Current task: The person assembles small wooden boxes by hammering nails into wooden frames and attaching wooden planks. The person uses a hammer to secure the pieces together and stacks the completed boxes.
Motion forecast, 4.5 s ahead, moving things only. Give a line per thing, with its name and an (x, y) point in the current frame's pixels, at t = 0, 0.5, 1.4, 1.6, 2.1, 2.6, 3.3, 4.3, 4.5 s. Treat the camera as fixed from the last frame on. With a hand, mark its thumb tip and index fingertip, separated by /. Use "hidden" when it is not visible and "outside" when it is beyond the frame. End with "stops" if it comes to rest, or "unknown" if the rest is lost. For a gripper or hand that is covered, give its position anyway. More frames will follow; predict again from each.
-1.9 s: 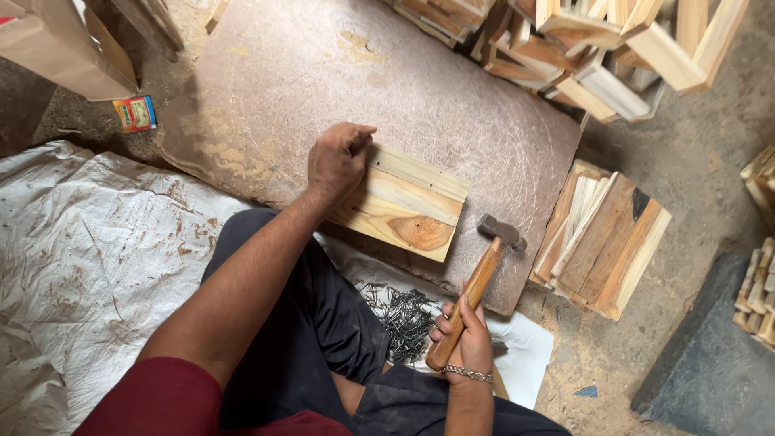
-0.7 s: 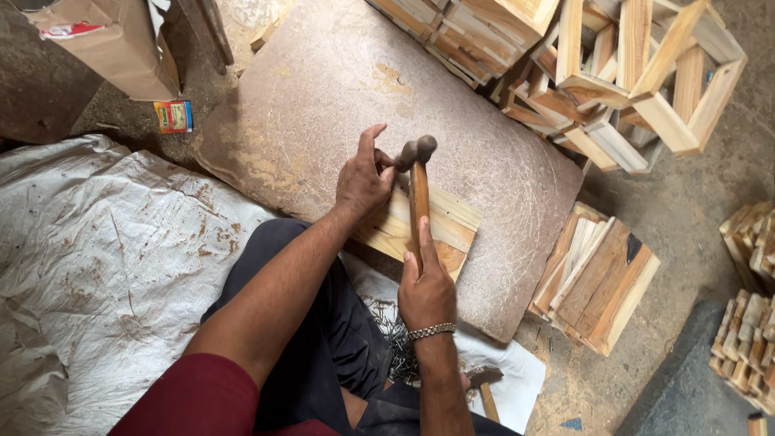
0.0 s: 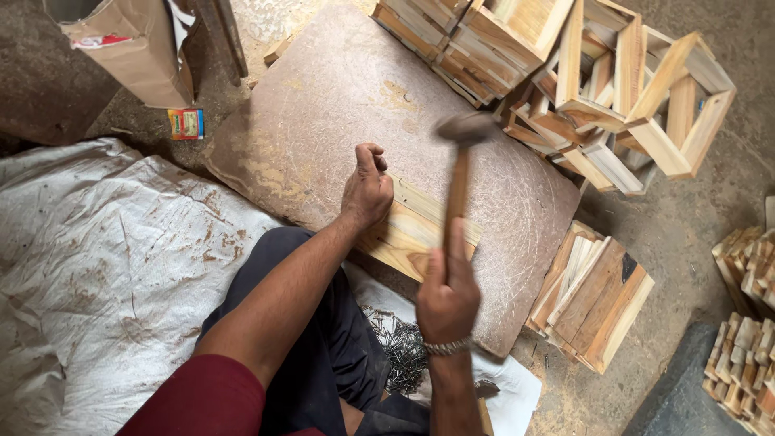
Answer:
ball-peen hammer with wooden handle: (458, 194) (443, 236) (461, 301) (459, 300) (454, 300) (465, 291) (465, 291) (488, 288) (473, 275)
small wooden box with plank bottom: (414, 228) (413, 236) (409, 233) (409, 233) (409, 233) (409, 233) (388, 224) (396, 226) (396, 226)
left hand: (379, 179)/(376, 151) (377, 175)/(372, 155) (380, 354)/(380, 346) (385, 356)/(382, 346) (380, 351)/(377, 343) (385, 314)/(394, 307) (449, 225)/(449, 223) (459, 234)/(473, 206) (461, 236)/(472, 188)
right hand: (437, 248)/(462, 218) (420, 285)/(448, 257) (443, 326)/(464, 313) (439, 325)/(461, 312) (435, 324)/(459, 313) (454, 282)/(459, 272) (451, 273)/(457, 266) (463, 327)/(491, 319) (455, 320)/(485, 308)

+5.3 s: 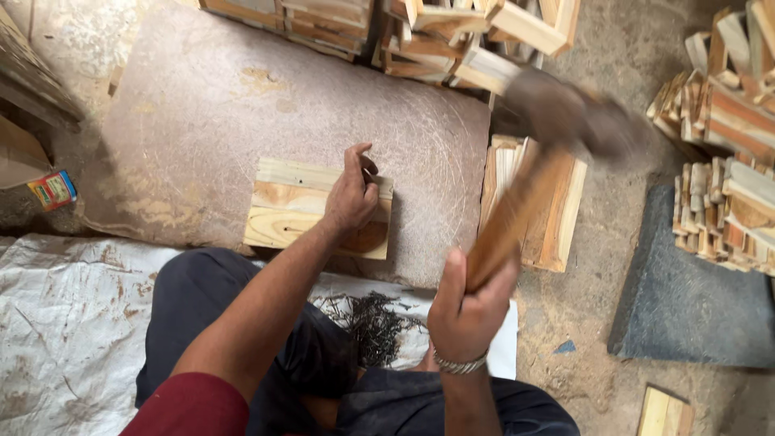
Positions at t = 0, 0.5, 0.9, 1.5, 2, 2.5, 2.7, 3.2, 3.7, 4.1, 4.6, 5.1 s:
ball-peen hammer with wooden handle: (521, 206) (598, 244) (466, 229) (435, 273) (435, 279) (433, 280) (447, 270) (447, 270) (430, 275) (437, 267) (433, 238) (448, 228)
left hand: (369, 185)/(367, 143) (373, 179)/(370, 148) (372, 174)/(367, 147) (376, 299)/(381, 291) (360, 326)/(360, 319) (357, 249)/(363, 249) (364, 217)/(361, 214) (377, 209)/(377, 198) (377, 206)/(379, 197) (382, 204)/(390, 183) (386, 206)/(383, 160) (383, 200)/(378, 152)
right hand: (459, 260)/(500, 237) (498, 261)/(503, 253) (427, 270)/(443, 265) (402, 288)/(401, 287) (399, 284)/(397, 281) (398, 293)/(418, 289) (400, 268)/(422, 257) (381, 214)/(382, 206) (393, 295)/(401, 299) (412, 293)/(426, 274) (417, 279)/(443, 243) (432, 275)/(457, 242)

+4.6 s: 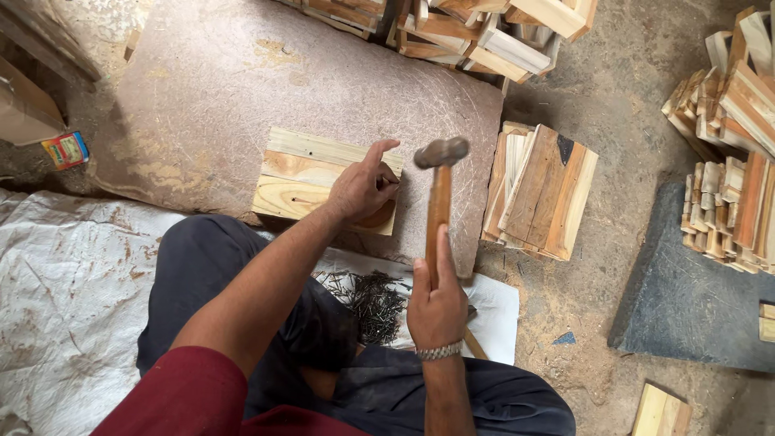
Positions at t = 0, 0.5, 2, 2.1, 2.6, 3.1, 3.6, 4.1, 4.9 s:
ball-peen hammer with wooden handle: (438, 208) (455, 200) (430, 262) (429, 258) (427, 256) (427, 254) (427, 254) (421, 260) (421, 230)
left hand: (393, 187)/(393, 141) (391, 181)/(388, 132) (390, 225)/(382, 217) (370, 303)/(372, 290) (368, 312)/(366, 306) (357, 288)/(363, 276) (374, 189)/(374, 189) (377, 186)/(382, 183) (385, 197)/(386, 158)
right hand: (420, 257)/(449, 223) (435, 253)/(462, 222) (407, 282)/(435, 263) (406, 276)/(433, 258) (407, 276)/(437, 260) (378, 205)/(388, 197) (395, 283)/(412, 267) (398, 285)/(402, 278) (402, 279)/(436, 246)

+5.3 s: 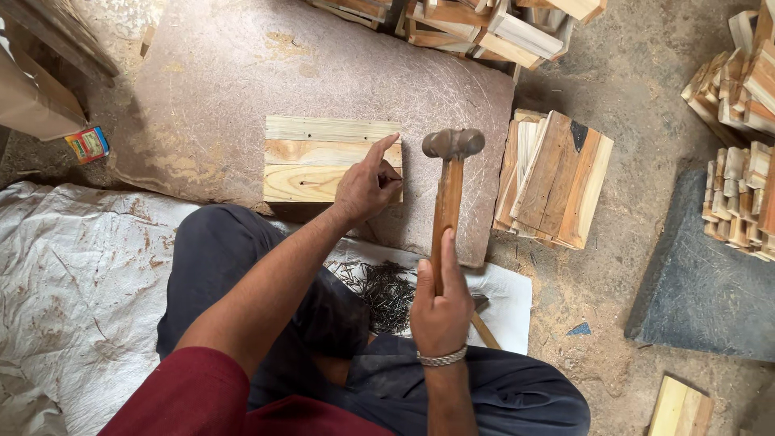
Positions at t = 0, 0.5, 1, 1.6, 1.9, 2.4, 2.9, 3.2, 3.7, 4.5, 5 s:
ball-peen hammer with wooden handle: (448, 203) (485, 213) (592, 221) (583, 242) (435, 218) (401, 263) (395, 257) (416, 217) (460, 158) (438, 161) (420, 173)
small wooden box with plank bottom: (331, 160) (331, 160) (332, 159) (332, 159) (334, 158) (341, 160) (328, 144) (327, 125) (329, 128) (380, 113) (384, 106)
left hand: (396, 186)/(392, 134) (389, 173)/(382, 127) (385, 171)/(383, 133) (386, 168)/(382, 145) (386, 164)/(379, 139) (347, 156)/(324, 116) (329, 168)/(342, 121) (338, 148)/(327, 101) (342, 147)/(334, 103) (360, 144)/(336, 117) (364, 149)/(342, 119)
right hand: (421, 259)/(450, 226) (439, 269)/(472, 245) (486, 268)/(532, 246) (482, 283)/(533, 274) (407, 269)/(438, 244) (378, 296)/(407, 268) (374, 287)/(404, 259) (398, 270)/(427, 236) (434, 212)/(473, 173) (411, 258)/(445, 216) (401, 235)/(430, 194)

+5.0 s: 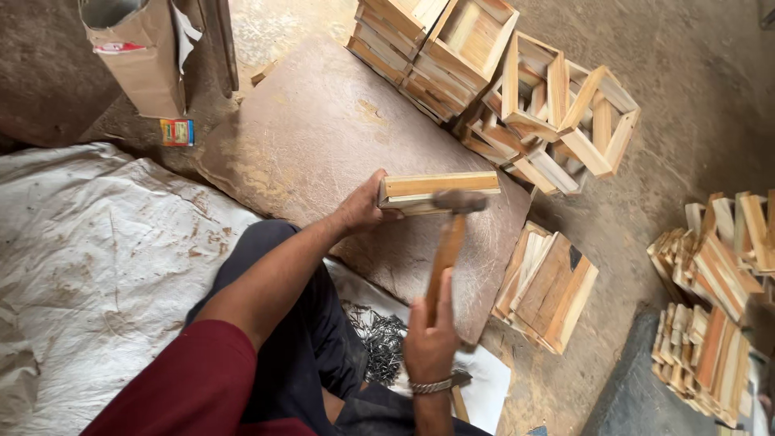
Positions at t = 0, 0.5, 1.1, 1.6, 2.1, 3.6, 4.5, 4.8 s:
ball-peen hammer with wooden handle: (447, 252) (472, 229) (433, 323) (428, 320) (427, 320) (424, 322) (445, 256) (445, 256)
small wooden box with plank bottom: (438, 191) (437, 192) (413, 191) (403, 197) (400, 185) (356, 176) outside outside
left hand: (402, 216)/(392, 186) (401, 216)/(391, 188) (395, 191)/(386, 185) (343, 230)/(374, 231) (334, 212)/(367, 216) (326, 167)/(313, 161) outside (364, 26)/outside
right hand: (421, 300)/(452, 272) (427, 272)/(459, 244) (414, 335)/(442, 319) (397, 332)/(427, 325) (397, 331)/(428, 327) (392, 335)/(426, 332) (393, 268)/(426, 252) (392, 271)/(425, 254)

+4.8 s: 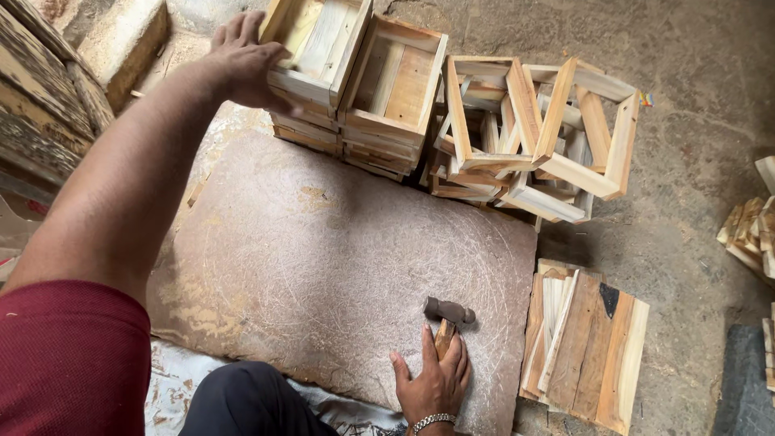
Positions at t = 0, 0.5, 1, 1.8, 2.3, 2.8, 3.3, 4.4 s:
ball-peen hammer with wooden handle: (443, 339) (443, 339) (443, 339) (445, 353) (476, 404) (473, 418) (474, 428) (474, 428)
rectangular wooden frame: (586, 127) (586, 127) (589, 126) (413, 321) (366, 314) (366, 321) (370, 319) outside
left hand: (283, 110)/(280, 61) (330, 113)/(347, 34) (541, 164)/(557, 137) (347, 336)/(348, 333) (304, 300)/(305, 310) (307, 310)/(298, 309) (313, 312)/(305, 308) outside
right hand: (393, 357)/(429, 324) (391, 356)/(426, 323) (386, 358)/(421, 324) (434, 358)/(443, 334) (449, 407)/(470, 378) (440, 435)/(462, 406) (422, 358)/(435, 341) outside

